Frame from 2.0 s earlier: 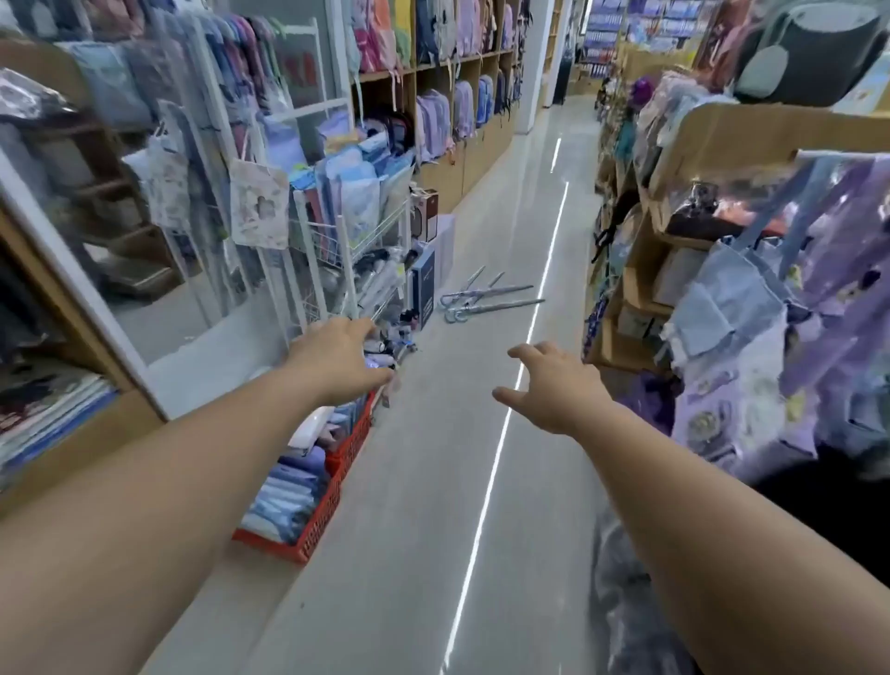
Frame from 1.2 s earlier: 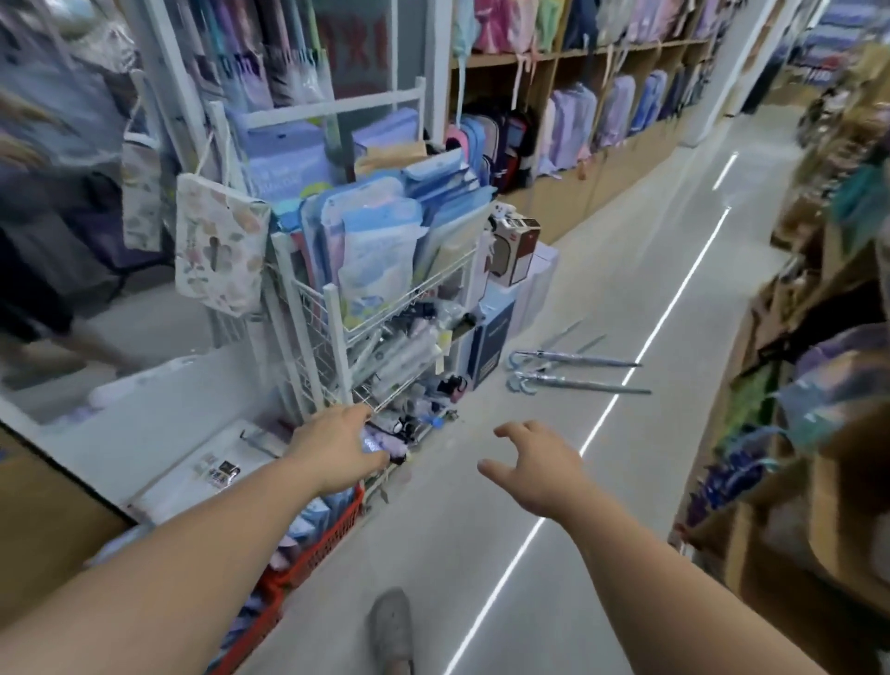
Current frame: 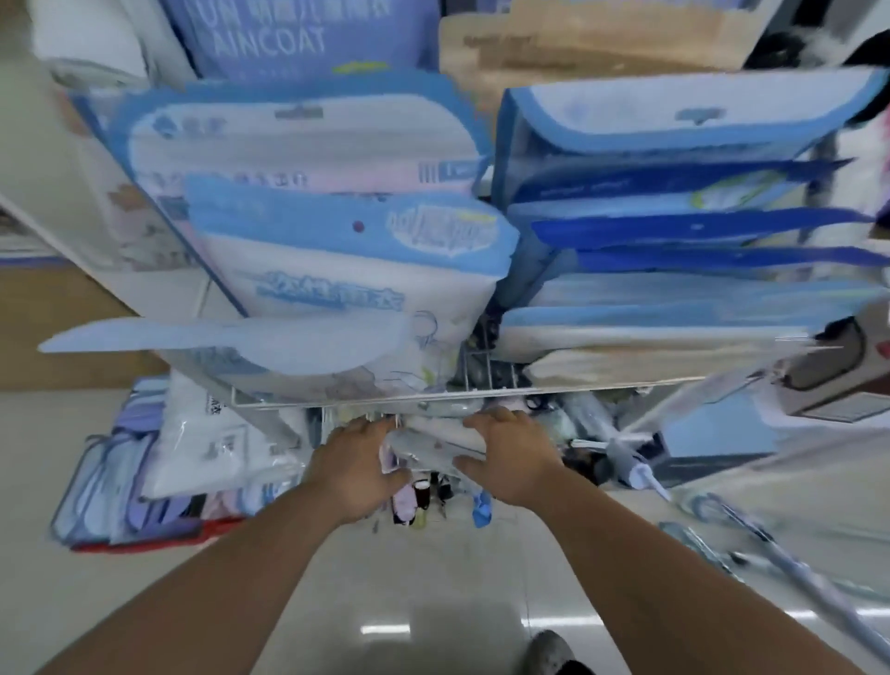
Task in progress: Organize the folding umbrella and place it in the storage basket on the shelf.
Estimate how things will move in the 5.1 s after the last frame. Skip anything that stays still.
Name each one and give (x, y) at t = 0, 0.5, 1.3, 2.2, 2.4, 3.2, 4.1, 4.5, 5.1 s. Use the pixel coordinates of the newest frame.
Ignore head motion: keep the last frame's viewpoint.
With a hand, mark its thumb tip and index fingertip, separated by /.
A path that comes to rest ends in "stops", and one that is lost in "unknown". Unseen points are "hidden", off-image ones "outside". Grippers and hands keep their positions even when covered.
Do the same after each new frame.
pale green umbrella with small red print: hidden (408, 391) (414, 377) (363, 381) (362, 380) (366, 398) (358, 440) stops
grey-green folding umbrella: hidden (415, 403) (415, 403) (404, 406) (405, 405) (413, 411) (409, 417) (398, 417) (406, 421)
left hand: (408, 466)/(391, 415) (405, 446)/(391, 400) (394, 394)/(393, 365) (361, 398)/(349, 362) (360, 398)/(350, 360) (355, 417)/(360, 388) (394, 422)/(384, 390) (365, 405)/(362, 384) (366, 402)/(377, 401)
right hand: (456, 454)/(465, 415) (432, 445)/(435, 401) (441, 415)/(424, 392) (419, 411)/(410, 384) (420, 410)/(408, 383) (427, 412)/(416, 385) (417, 418)/(418, 389) (415, 412)/(410, 384) (424, 416)/(419, 390)

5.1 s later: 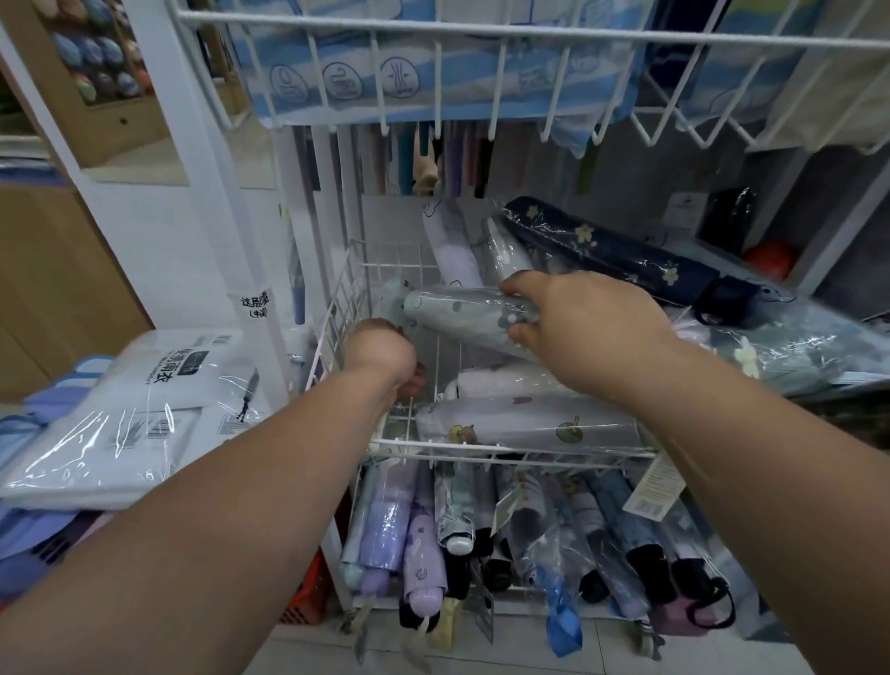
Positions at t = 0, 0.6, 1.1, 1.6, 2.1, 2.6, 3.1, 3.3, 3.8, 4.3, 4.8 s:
grey-green folding umbrella: (476, 317) (470, 335) (478, 308) (485, 294) (505, 308) (509, 346) (472, 371) (472, 371) (472, 371) (472, 371) (461, 353)
white cartoon-print folding umbrella: (531, 423) (531, 423) (519, 415) (476, 407) (483, 423) (481, 410) (461, 294) (454, 284) (378, 324) (355, 301) (379, 297)
left hand: (392, 356)/(410, 358) (444, 440)/(458, 408) (437, 393)/(438, 362) (371, 373)/(387, 353) (421, 423)/(444, 371) (411, 368)/(446, 327) (398, 300)/(411, 250) (410, 301)/(408, 261) (369, 349)/(372, 304) (361, 390)/(375, 357) (373, 373)/(392, 335)
right hand: (508, 319)/(499, 281) (504, 329)/(494, 293) (522, 304)/(510, 268) (531, 294)/(524, 267) (539, 307)/(534, 268) (538, 326)/(551, 295) (521, 277)/(526, 257) (449, 289)/(473, 235) (379, 336)/(392, 266) (404, 334)/(399, 309) (505, 362)/(486, 335)

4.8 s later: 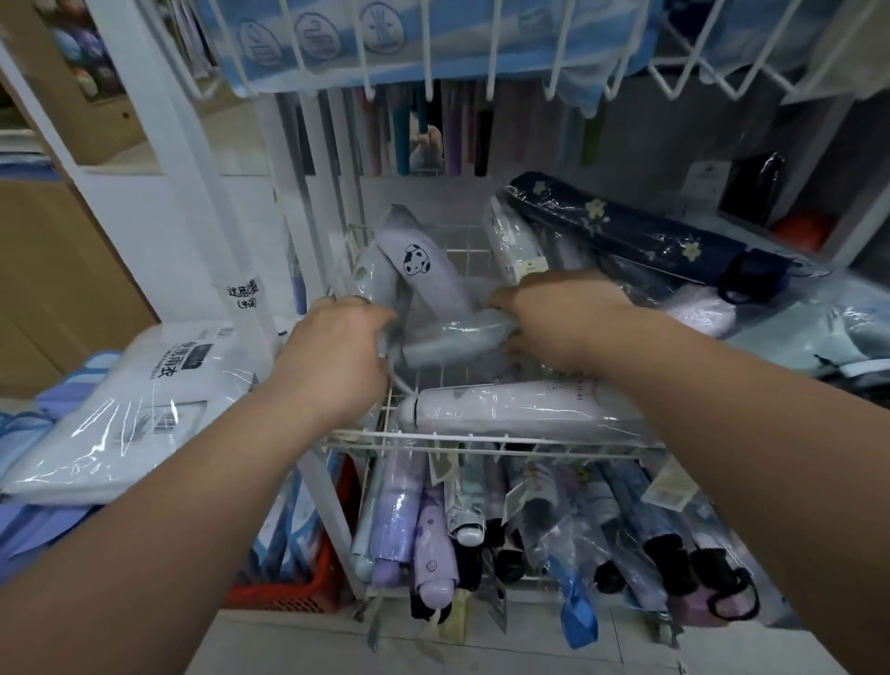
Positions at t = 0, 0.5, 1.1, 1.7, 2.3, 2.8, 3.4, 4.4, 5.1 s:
grey-green folding umbrella: (462, 341) (498, 268) (516, 296) (598, 259) (641, 180) (515, 278) (484, 309) (427, 311) (435, 320)
pale pink folding umbrella: (528, 411) (528, 411) (574, 412) (571, 412) (510, 284) (400, 302) (410, 302) (420, 362) (420, 362)
lavender panda-print folding umbrella: (428, 274) (428, 274) (428, 274) (428, 274) (428, 274) (428, 274) hidden hidden (500, 318)
left hand: (374, 363)/(393, 324) (431, 334)/(431, 347) (486, 427)/(512, 375) (482, 415)/(507, 371) (426, 324)/(447, 261) (384, 301)/(376, 251) (430, 347)/(418, 268) (444, 317)/(396, 233) (442, 330)/(397, 249)
right hand: (512, 349)/(491, 320) (543, 287)/(541, 251) (551, 308)/(547, 261) (613, 284)/(633, 234) (657, 215)/(691, 156) (522, 284)/(539, 256) (487, 327)/(502, 279) (458, 323)/(448, 297) (488, 312)/(498, 312)

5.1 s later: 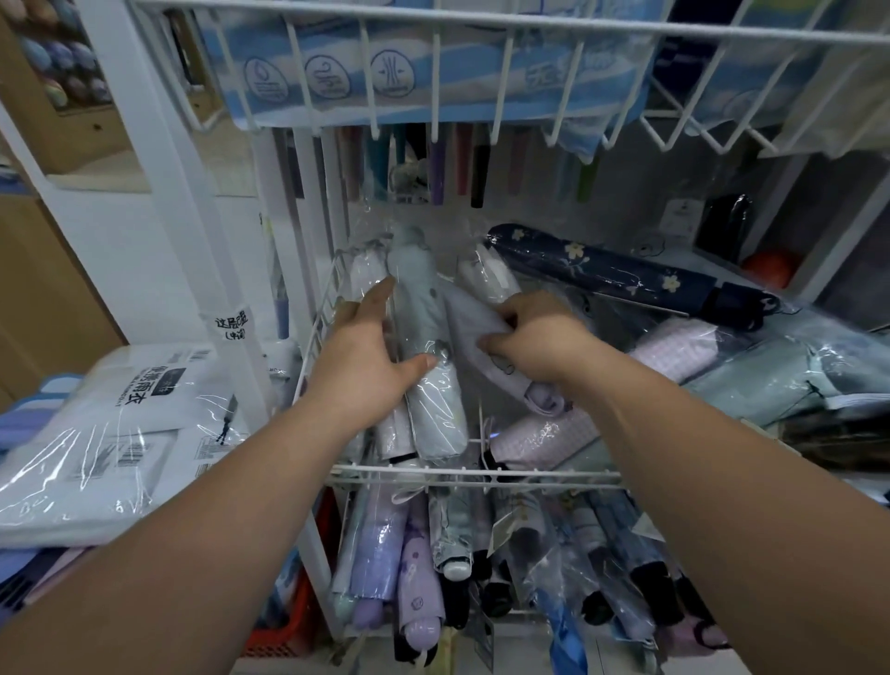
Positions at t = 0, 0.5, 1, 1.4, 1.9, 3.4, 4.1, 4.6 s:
grey-green folding umbrella: (427, 348) (457, 398) (457, 398) (457, 398) hidden hidden hidden hidden
lavender panda-print folding umbrella: (494, 348) (541, 359) (616, 322) (529, 341) (453, 355) (388, 363) stops
light grey umbrella with yellow price tag: (489, 276) (489, 276) (489, 276) hidden hidden (459, 359) (441, 370) (450, 372)
left hand: (435, 358)/(390, 276) (462, 366)/(427, 295) (464, 389)/(449, 334) (427, 394)/(430, 333) (386, 357)/(403, 351) (399, 353)/(393, 297) (409, 376)/(394, 315) (414, 294)/(406, 243)
right hand: (480, 340)/(490, 340) (543, 340)/(541, 347) (619, 308)/(615, 323) (539, 323)/(530, 333) (470, 340)/(471, 349) (445, 329)/(455, 297) (430, 366)/(452, 309) (430, 316)/(446, 270)

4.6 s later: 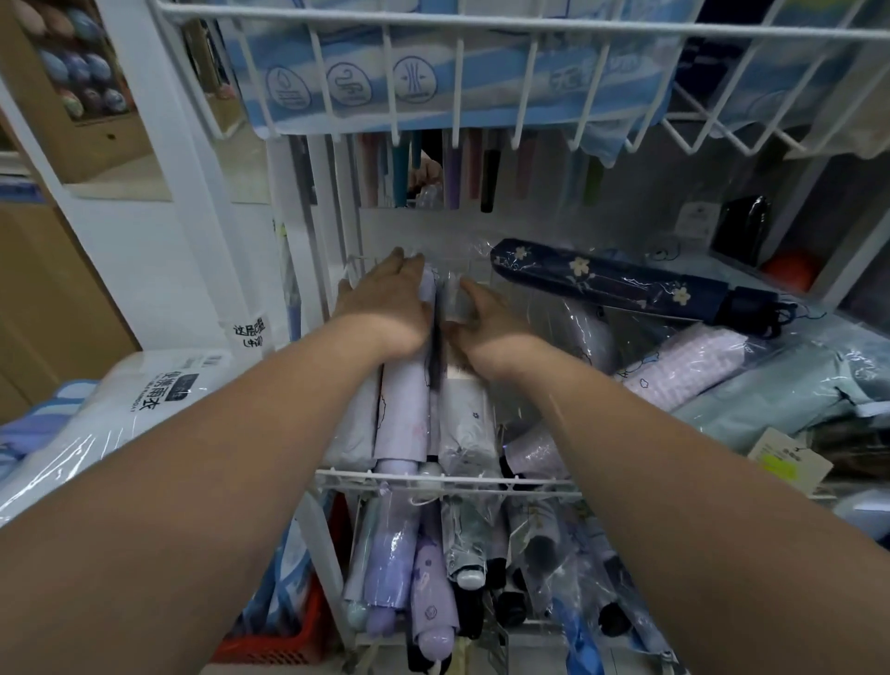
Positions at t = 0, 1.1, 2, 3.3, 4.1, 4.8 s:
navy floral folding umbrella: (633, 285) (633, 285) (605, 273) (616, 336) (520, 358) (507, 367)
pink checked folding umbrella: (674, 369) (674, 369) (674, 369) (547, 392) hidden hidden
left hand: (426, 300)/(418, 249) (438, 323)/(441, 281) (618, 406)/(605, 329) (526, 383)/(515, 342) (468, 369)/(464, 326) (465, 369)/(463, 323)
right hand: (442, 322)/(458, 275) (453, 319)/(470, 294) (642, 303)/(627, 261) (621, 326)/(620, 285) (513, 371)/(535, 337) (504, 396)/(528, 406)

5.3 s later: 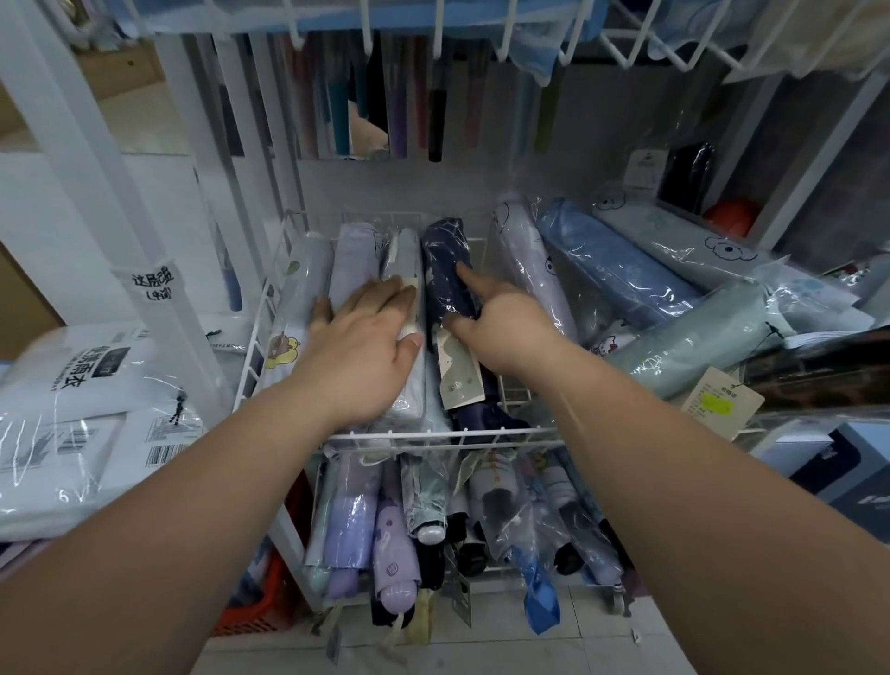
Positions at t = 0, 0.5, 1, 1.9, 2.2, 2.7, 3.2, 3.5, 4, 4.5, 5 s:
navy floral folding umbrella: (459, 323) (447, 312) (450, 300) stops
mint green folding umbrella: (688, 344) (688, 344) (688, 344) outside (880, 357) (765, 341) (518, 308) (475, 306) (366, 283) (334, 327) (325, 322)
brown patterned folding umbrella: (820, 373) (820, 373) (820, 373) (820, 373) (829, 354) (706, 310) (692, 272) (581, 292) (475, 295) (471, 320) (473, 318)
periwinkle folding umbrella with wrist strap: outside outside outside outside outside (863, 288) (843, 147) (678, 209) (554, 328) (532, 339) (554, 383)
left hand: (415, 328)/(410, 282) (424, 317)/(409, 274) (610, 355)/(605, 278) (677, 388)/(732, 289) (664, 343)/(714, 248) (623, 310)/(641, 214) (485, 231)/(440, 165) (461, 216)/(413, 147) (356, 176)/(288, 103) (363, 263)/(304, 203) (360, 317)/(324, 230)
right hand: (445, 314)/(458, 257) (437, 314)/(451, 269) (649, 330)/(652, 307) (746, 387)/outside (733, 370)/outside (673, 320)/(791, 239) (670, 269)/(732, 207) (578, 342)/(613, 266) (443, 248)/(447, 190) (414, 253)/(466, 212) (461, 350)/(453, 267)

